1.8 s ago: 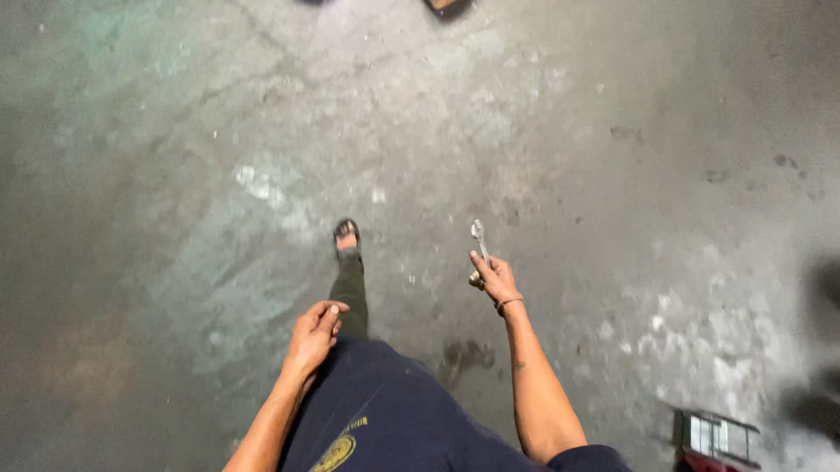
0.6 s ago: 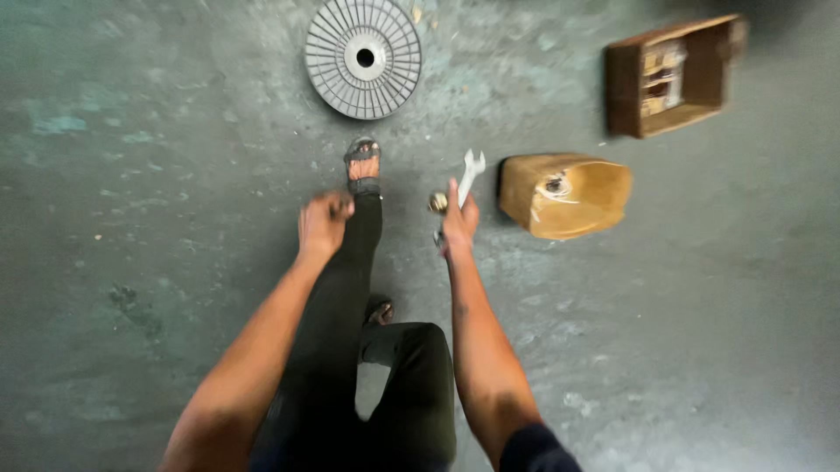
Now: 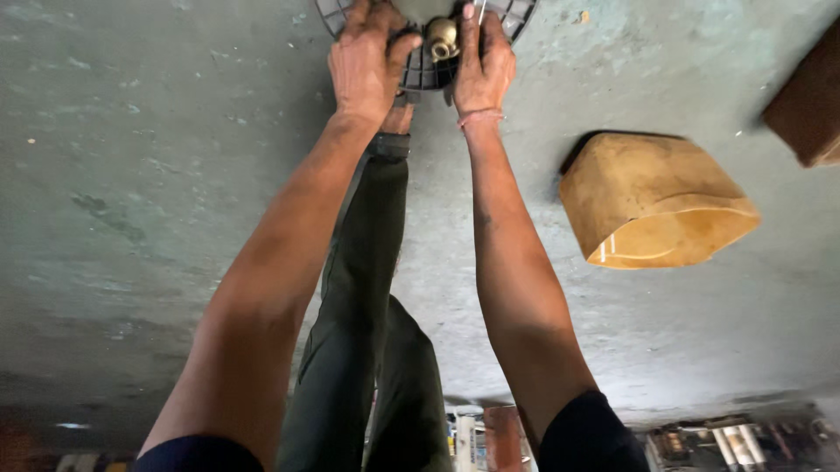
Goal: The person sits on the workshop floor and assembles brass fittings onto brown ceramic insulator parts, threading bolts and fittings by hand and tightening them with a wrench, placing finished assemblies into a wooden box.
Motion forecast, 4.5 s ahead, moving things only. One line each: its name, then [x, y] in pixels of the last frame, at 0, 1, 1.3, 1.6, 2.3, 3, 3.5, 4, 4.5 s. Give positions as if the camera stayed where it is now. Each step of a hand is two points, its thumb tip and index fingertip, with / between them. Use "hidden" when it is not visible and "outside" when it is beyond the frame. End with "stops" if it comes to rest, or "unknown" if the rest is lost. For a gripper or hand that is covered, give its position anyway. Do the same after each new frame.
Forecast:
silver open-ended wrench: [480, 16] [357, 33] stops
brass cap fitting: [442, 37] [334, 75] stops
left hand: [409, 36]/[390, 18] [519, 224]/[508, 209] outside outside unknown
right hand: outside/[463, 14] [553, 254]/[543, 274] [617, 218]/[609, 209] [739, 200]/[697, 207] outside outside [789, 238]/[768, 243] [381, 87]/[395, 68] [324, 122]/[330, 91]

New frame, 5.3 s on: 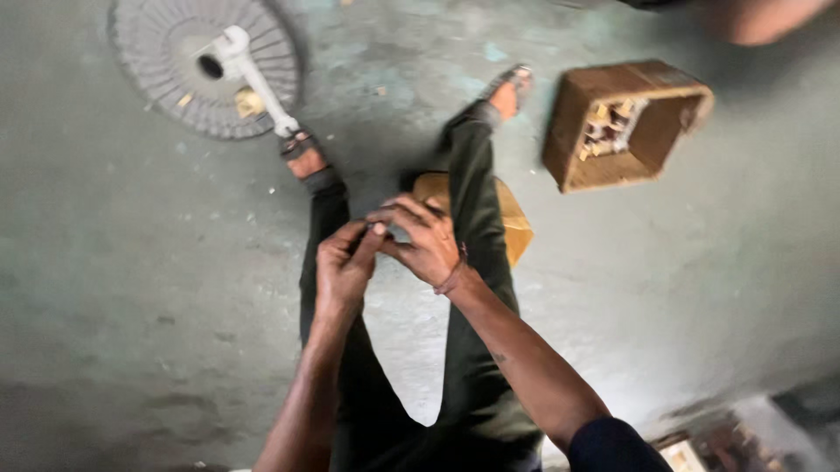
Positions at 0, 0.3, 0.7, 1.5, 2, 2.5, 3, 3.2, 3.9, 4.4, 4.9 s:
black rubber sealing ring: hidden [484, 202] [750, 109] [830, 82] [826, 90] outside outside outside hidden hidden hidden
flat brown washer: hidden hidden hidden hidden hidden hidden hidden [689, 122] [734, 136] [752, 136] [767, 158]
left hand: [378, 230]/[381, 239] [462, 207]/[466, 193] [683, 109]/[698, 94] [748, 80]/[752, 61] [745, 93]/[737, 77] [790, 98]/[753, 95] [755, 97]/[713, 108] [699, 102]/[705, 102] [732, 135]/[737, 106] [750, 150]/[747, 123] [760, 168]/[771, 146]
right hand: [372, 244]/[372, 218] [526, 198]/[548, 181] [824, 56]/[813, 50] [799, 50]/[773, 60] [782, 76]/[753, 79] [740, 119]/[723, 80] [732, 119]/[710, 87] [682, 161]/[680, 157] [720, 136]/[747, 121] [712, 131]/[733, 113] [712, 147]/[725, 131]

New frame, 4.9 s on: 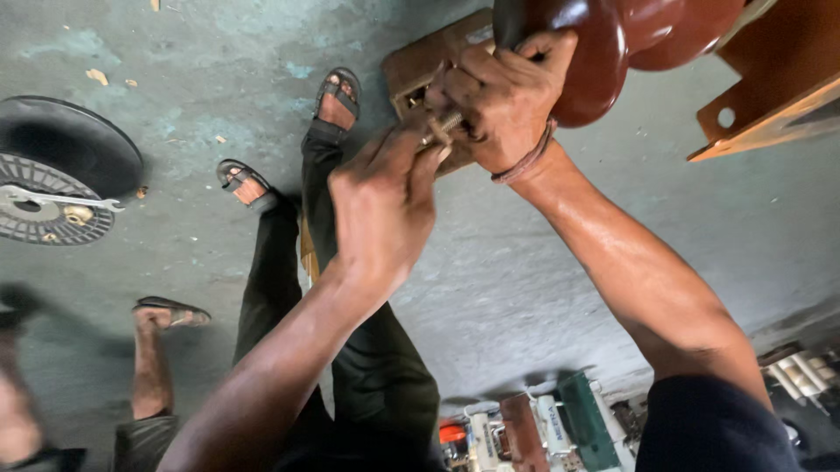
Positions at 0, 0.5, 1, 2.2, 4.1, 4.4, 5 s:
silver open-ended wrench: [63, 199] [63, 199] [63, 199] [63, 199] [250, 260] [273, 291] [312, 279]
brass cap fitting: [77, 214] [77, 214] [77, 214] [77, 214] [96, 221] [203, 211] [422, 157]
flat brown washer: [440, 130] hidden hidden hidden hidden hidden [451, 94]
left hand: [442, 143]/[432, 115] [432, 164]/[424, 174] [454, 163]/[434, 156] [130, 249]/[120, 246] [115, 216]/[115, 220] [224, 200]/[210, 191] [393, 139]/[378, 117]
right hand: [451, 106]/[450, 86] [452, 136]/[440, 101] [471, 89]/[469, 80] [146, 229]/[142, 205] [259, 270]/[278, 269] [269, 302]/[282, 305] [289, 290]/[303, 299]

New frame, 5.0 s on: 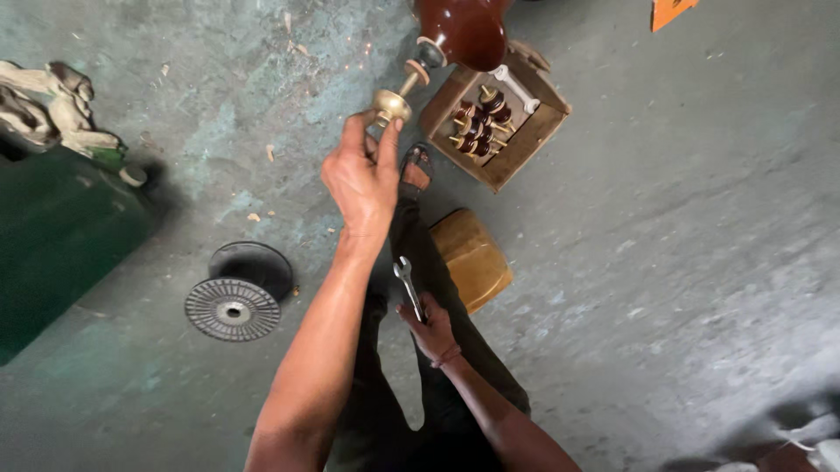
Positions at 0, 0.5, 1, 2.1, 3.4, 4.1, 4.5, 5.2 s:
silver open-ended wrench: [411, 290] [409, 285] [414, 256] [442, 128] [432, 135] [431, 137] [433, 136] [386, 181]
brass cap fitting: [390, 106] [417, 76] [417, 104] stops
small brass nut: hidden hidden [363, 137] [367, 137] [365, 148] [376, 144] [384, 135] [394, 118]
left hand: [393, 124]/[378, 115] [409, 95]/[392, 80] [358, 142]/[369, 124] [365, 142]/[362, 117] [372, 158]/[361, 107] [348, 107]/[344, 102] [357, 128]/[350, 95] [377, 125]/[367, 91]
right hand: [399, 308]/[413, 315] [396, 304]/[411, 312] [393, 270]/[412, 284] [380, 118]/[415, 141] [366, 131]/[399, 143] [371, 131]/[407, 143] [372, 131]/[408, 142] [351, 162]/[364, 176]

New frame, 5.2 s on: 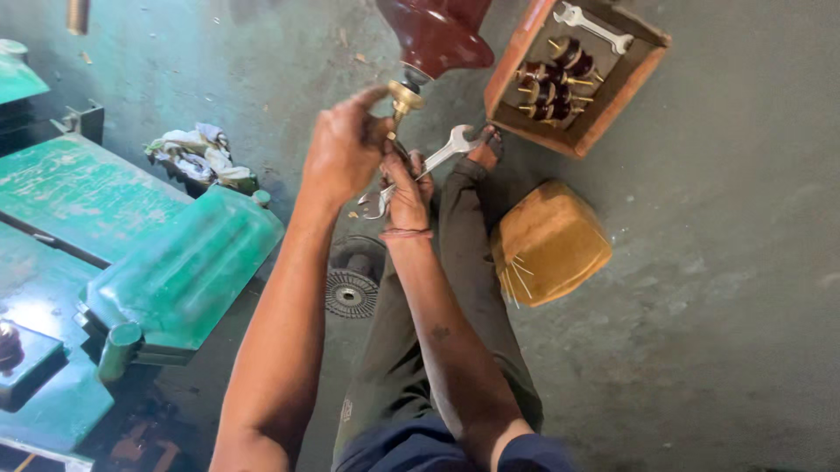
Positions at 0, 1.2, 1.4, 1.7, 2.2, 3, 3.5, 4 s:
silver open-ended wrench: [423, 169] [424, 167] [417, 168] [425, 181] [401, 226] [427, 135] [434, 138] [320, 117]
small brass nut: [399, 110] [397, 119] [397, 119] [397, 119] [397, 119] [385, 120] [370, 108] [368, 110]
left hand: [392, 118]/[378, 84] [364, 86]/[350, 57] [366, 88]/[353, 55] [393, 180]/[432, 153] [344, 224]/[359, 213] [390, 79]/[399, 79] [383, 77]/[394, 73] [375, 68]/[388, 68]
right hand: [389, 155]/[407, 165] [376, 152]/[406, 171] [372, 151]/[389, 150] [373, 196]/[380, 178] [444, 233]/[468, 232] [505, 160]/[515, 157] [476, 157]/[485, 140] [248, 85]/[267, 102]

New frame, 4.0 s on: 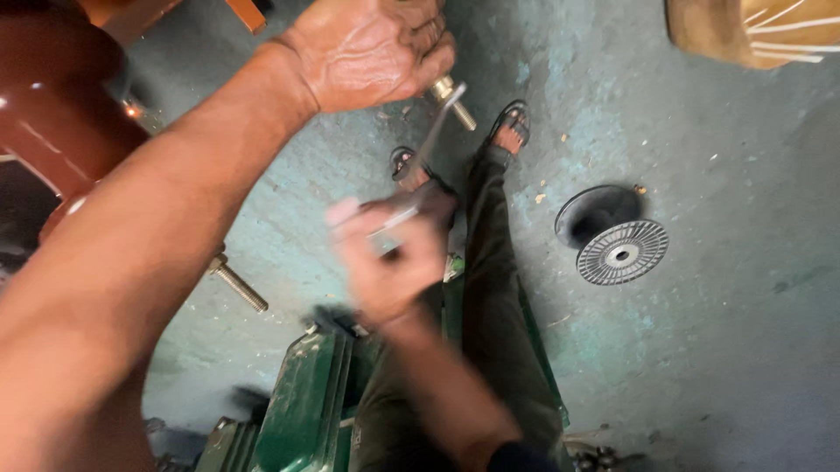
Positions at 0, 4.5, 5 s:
silver open-ended wrench: [429, 147] [420, 106] [502, 16]
small brass nut: [450, 97] [451, 49] [454, 31]
left hand: [412, 59]/[418, 42] [398, 65]/[406, 49] [408, 24]/[417, 10]
right hand: [373, 194]/[392, 187] [370, 166]/[370, 153] [492, 59]/[496, 35]

